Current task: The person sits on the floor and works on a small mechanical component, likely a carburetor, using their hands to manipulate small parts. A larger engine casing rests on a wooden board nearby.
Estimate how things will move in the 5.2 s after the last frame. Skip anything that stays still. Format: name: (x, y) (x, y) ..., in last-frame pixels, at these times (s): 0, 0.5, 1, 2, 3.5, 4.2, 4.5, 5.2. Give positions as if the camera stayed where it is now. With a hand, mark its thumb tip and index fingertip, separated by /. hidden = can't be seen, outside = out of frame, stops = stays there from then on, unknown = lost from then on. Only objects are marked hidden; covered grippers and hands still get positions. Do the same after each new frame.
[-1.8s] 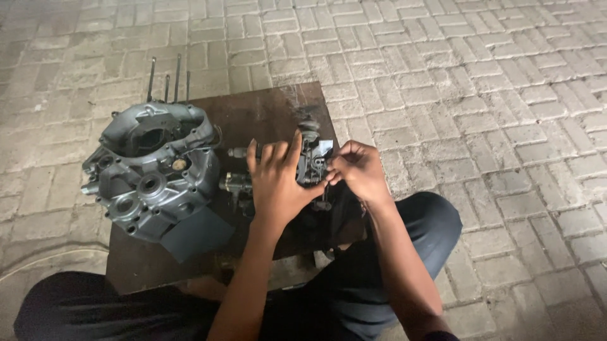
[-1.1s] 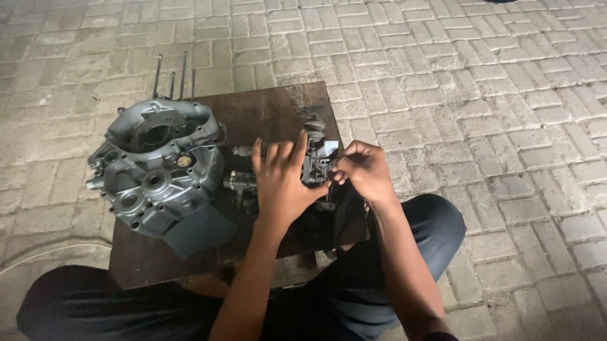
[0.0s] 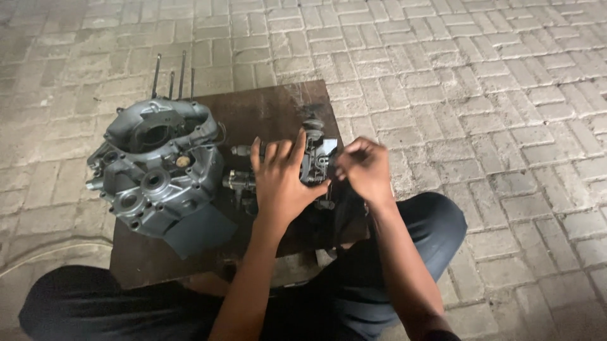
grey metal carburetor: (290, 170) (284, 172) (288, 172) (294, 167) (285, 164) (286, 159) (285, 157) (281, 153)
small folded piece of sandpaper: (336, 161) (346, 154) (338, 162) (342, 170) (324, 185) (318, 189) (316, 192) (315, 186)
left hand: (326, 182)/(302, 135) (316, 190)/(290, 139) (322, 188)/(293, 148) (314, 191)/(286, 183) (321, 204)/(301, 148) (319, 198)/(303, 155) (322, 203)/(304, 156) (323, 195)/(303, 156)
right hand: (343, 156)/(343, 155) (349, 151)/(351, 147) (337, 164)/(339, 154) (338, 171)/(339, 165) (325, 186)/(324, 178) (321, 186)/(321, 181) (321, 192)/(319, 189) (318, 188)/(315, 185)

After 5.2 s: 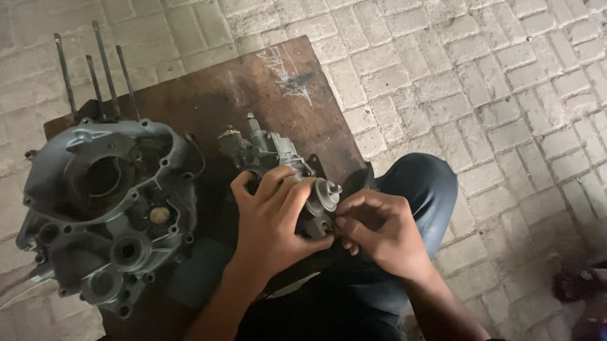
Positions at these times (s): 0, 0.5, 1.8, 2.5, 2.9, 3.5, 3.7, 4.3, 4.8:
small folded piece of sandpaper: (335, 222) (336, 225) (328, 231) (329, 233) (331, 236) (337, 238) (327, 231) (326, 231) (324, 225)
left hand: (346, 231)/(314, 186) (336, 225)/(311, 183) (346, 233)/(310, 188) (345, 235)/(310, 190) (345, 233)/(309, 188) (339, 225)/(308, 188) (336, 223)/(308, 189) (332, 215)/(306, 189) (335, 215)/(305, 189)
right hand: (339, 224)/(334, 220) (336, 220)/(340, 228) (325, 218)/(338, 231) (326, 220)/(337, 232) (329, 226)/(343, 234) (336, 229)/(348, 236) (328, 221)/(337, 228) (326, 220)/(339, 230) (324, 212)/(336, 221)

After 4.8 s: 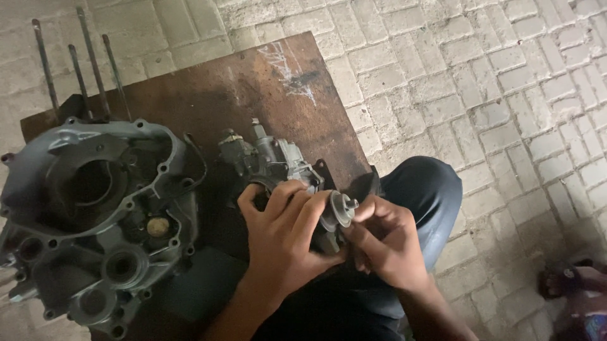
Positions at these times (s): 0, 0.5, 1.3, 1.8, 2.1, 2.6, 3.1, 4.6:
small folded piece of sandpaper: (344, 237) (349, 248) (341, 239) (341, 244) (340, 240) (348, 248) (343, 237) (364, 241)
right hand: (343, 222)/(356, 231) (347, 239)/(361, 244) (342, 231)/(358, 237) (342, 238)/(357, 244) (343, 235)/(355, 238) (346, 242)/(364, 249) (345, 226)/(357, 235) (364, 250)/(372, 248)

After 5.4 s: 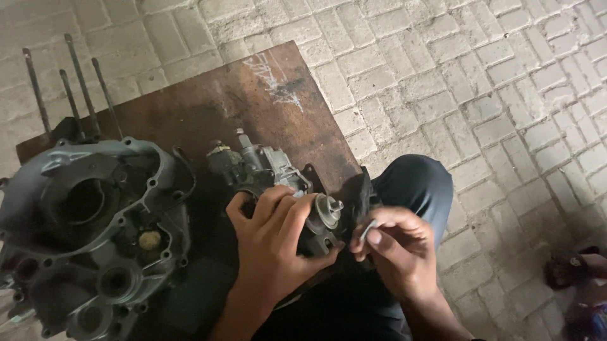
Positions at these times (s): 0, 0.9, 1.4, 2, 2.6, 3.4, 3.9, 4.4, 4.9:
small folded piece of sandpaper: (366, 232) (332, 244) (333, 240) (349, 236) (341, 241) (340, 245) (343, 243) (336, 236) (337, 240)
right hand: (371, 234)/(368, 222) (337, 251)/(332, 245) (339, 248)/(336, 240) (355, 238)/(357, 236) (338, 239)/(343, 242) (336, 239)/(352, 248) (349, 240)/(354, 238) (336, 235)/(341, 239) (334, 238)/(344, 244)

